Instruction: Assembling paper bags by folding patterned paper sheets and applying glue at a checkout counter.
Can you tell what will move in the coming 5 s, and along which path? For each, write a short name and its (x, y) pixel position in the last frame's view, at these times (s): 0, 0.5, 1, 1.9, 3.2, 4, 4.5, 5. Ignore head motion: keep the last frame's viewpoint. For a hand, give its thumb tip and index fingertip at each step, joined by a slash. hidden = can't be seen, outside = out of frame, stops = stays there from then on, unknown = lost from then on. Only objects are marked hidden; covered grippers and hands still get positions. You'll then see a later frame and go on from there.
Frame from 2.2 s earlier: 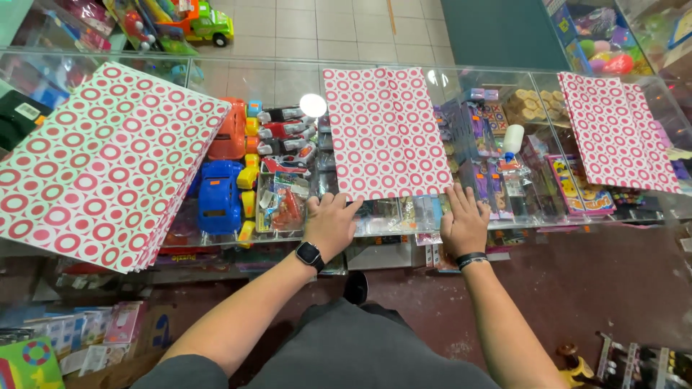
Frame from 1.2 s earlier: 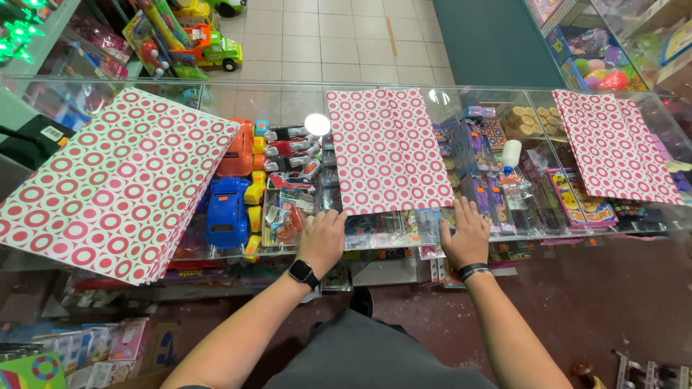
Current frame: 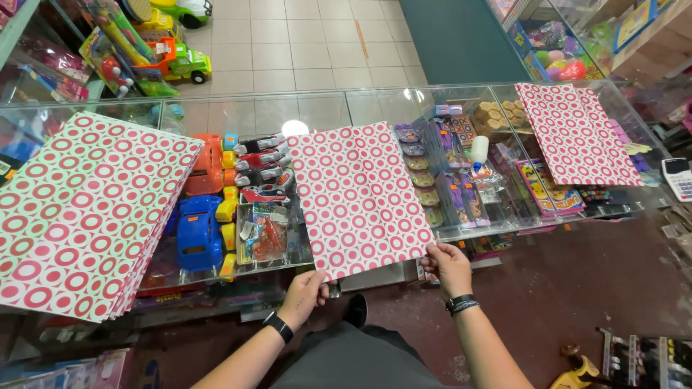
pink circle-patterned paper bag: (359, 198) (394, 199) (548, 145) (588, 127) (584, 128) (574, 135) stops
left hand: (322, 270)/(334, 286) (382, 284)/(378, 305) (527, 225)/(520, 243) (569, 173)/(557, 180) (616, 201)/(620, 174) (575, 209)/(576, 172) (676, 172)/(630, 203) (351, 271)/(360, 255)
right hand: (429, 244)/(432, 249) (478, 227)/(480, 231) (623, 179)/(629, 180) (641, 174)/(642, 175) (611, 176)/(626, 161) (633, 176)/(640, 165) (541, 175)/(535, 170) (357, 234)/(350, 226)

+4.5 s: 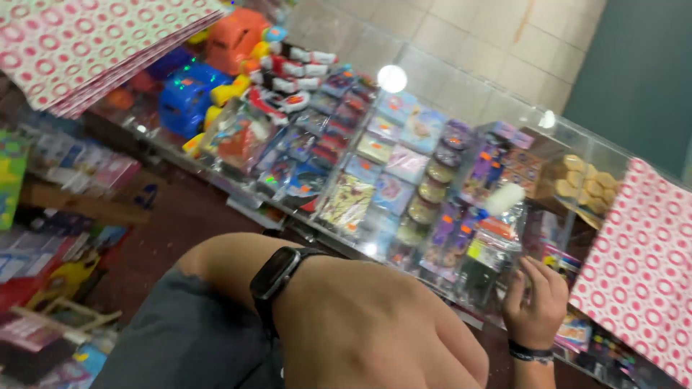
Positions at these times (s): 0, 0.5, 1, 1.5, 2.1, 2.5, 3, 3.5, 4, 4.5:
pink circle-patterned paper bag: (92, 38) (92, 38) (92, 38) (70, 3) (73, 7) (149, 11) (251, 57) (313, 137) (364, 162) (372, 155)
white glue bottle with blue cap: (501, 201) (501, 201) (501, 201) (501, 201) (501, 201) (501, 201) (501, 201) (501, 201) (510, 192) (519, 122)
left hand: outside/(380, 374) (20, 176)/(69, 173) (157, 52)/(149, 26) (131, 51)/(132, 38) (105, 23)/(110, 34) (57, 39)/(80, 34) outside (352, 75)/(354, 75) (396, 98)/(394, 99) (453, 157)/(465, 139)
right hand: (523, 271)/(522, 261) (285, 188)/(283, 176) (274, 158)/(277, 161) (263, 155)/(267, 162) (267, 155)/(272, 161) (258, 128)/(282, 98) (331, 129)/(369, 113) (454, 237)/(457, 241) (496, 179)/(515, 198) (504, 113)/(510, 112)

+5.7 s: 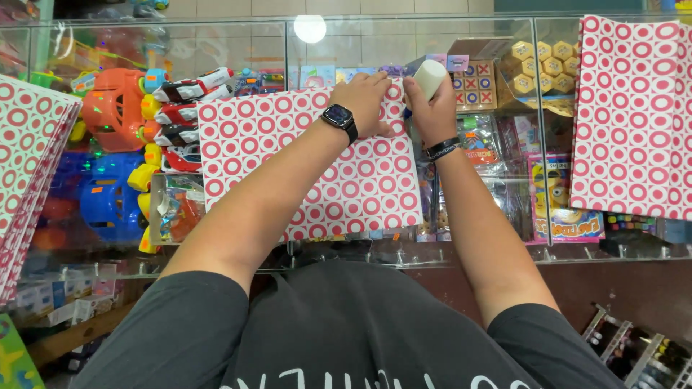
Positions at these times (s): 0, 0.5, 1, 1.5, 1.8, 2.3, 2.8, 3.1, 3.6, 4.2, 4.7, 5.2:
pink circle-patterned paper bag: (310, 162) (310, 160) (305, 155) (305, 159) (301, 169) (286, 214) (285, 265) (296, 281) (300, 268) (317, 242) (305, 237) (296, 238)
white glue bottle with blue cap: (426, 82) (436, 126) (443, 177) (475, 177) (491, 159) (508, 164) stops
left hand: (394, 134)/(391, 78) (395, 134)/(392, 79) (396, 132)/(392, 81) (380, 113)/(374, 69) (346, 135)/(340, 93) (304, 168)/(280, 130) (270, 260)/(263, 222) (255, 305)/(244, 267) (221, 247)/(213, 226) (233, 222)/(238, 192) (231, 210)/(240, 197) (232, 209)/(235, 213)
right hand: (407, 80)/(420, 72) (416, 124)/(428, 122) (423, 176)/(436, 171) (468, 167)/(468, 172) (483, 158)/(513, 156) (330, 301)/(346, 311) (309, 319)/(317, 320) (347, 300)/(355, 295) (355, 259)/(364, 256) (381, 217)/(381, 175) (322, 215)/(306, 183) (309, 212)/(297, 195)

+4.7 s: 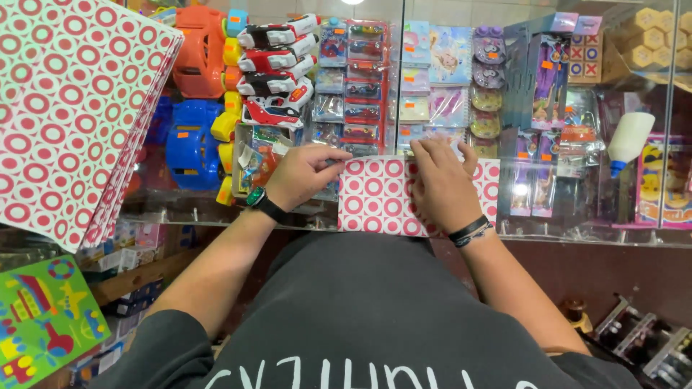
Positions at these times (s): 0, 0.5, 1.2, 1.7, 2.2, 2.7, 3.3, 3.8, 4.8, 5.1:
left hand: (341, 165)/(350, 152) (340, 164)/(343, 169) (345, 168)/(342, 170) (341, 169)/(341, 172) (340, 168)/(340, 171) (342, 167)/(338, 170) (339, 170)/(335, 171) (342, 172)/(340, 171) (390, 172)/(407, 174) (378, 170)/(389, 174)
right hand: (422, 179)/(414, 144) (416, 173)/(407, 155) (428, 171)/(434, 140) (472, 172)/(476, 140) (500, 175)/(511, 141) (417, 184)/(412, 159) (411, 189)/(411, 160) (412, 189)/(410, 161) (424, 189)/(420, 165) (438, 186)/(436, 166)

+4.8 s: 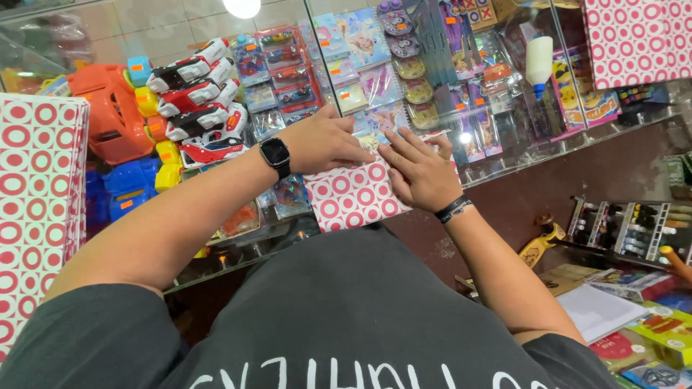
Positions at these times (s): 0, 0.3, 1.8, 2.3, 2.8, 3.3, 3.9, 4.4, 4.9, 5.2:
pink circle-patterned paper bag: (376, 192) (378, 189) (380, 188) (389, 191) (413, 153) outside (360, 75) (340, 96) (339, 119) (338, 122)
left hand: (355, 165)/(371, 162) (343, 167)/(354, 168) (331, 173)/(324, 159) (373, 167)/(363, 156) (355, 105)/(346, 100) outside (374, 182)/(364, 169) (397, 208)/(382, 171) (385, 210)/(370, 175) (373, 217)/(347, 181)
right hand: (391, 169)/(380, 149) (402, 163)/(394, 145) (421, 153)/(424, 123) (419, 162)/(417, 152) (450, 64)/(432, 68) outside (444, 155)/(420, 141) (406, 195)/(391, 165) (394, 197)/(378, 170) (399, 199)/(412, 157)

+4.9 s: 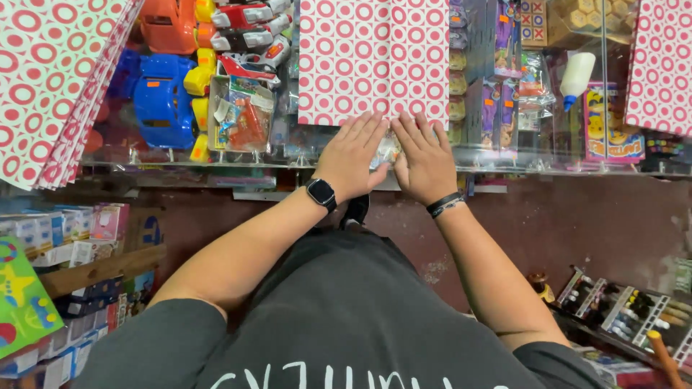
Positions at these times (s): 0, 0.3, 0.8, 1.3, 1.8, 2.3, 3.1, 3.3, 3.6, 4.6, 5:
pink circle-patterned paper bag: (374, 56) (372, 59) (376, 53) (390, 84) (387, 87) (433, 88) outside outside outside outside outside
left hand: (388, 164)/(386, 122) (375, 165)/(362, 121) (346, 170)/(318, 121) (325, 184)/(314, 151) (314, 160)/(331, 177) (358, 178)/(361, 183) (638, 131)/(627, 141) (644, 111)/(633, 120) (627, 119)/(607, 130) (631, 119)/(616, 132) (643, 118)/(622, 129)
right hand: (401, 153)/(394, 119) (405, 158)/(430, 121) (409, 166)/(436, 130) (430, 192)/(442, 175) (436, 187)/(435, 193) (506, 173)/(509, 178) outside outside outside outside outside

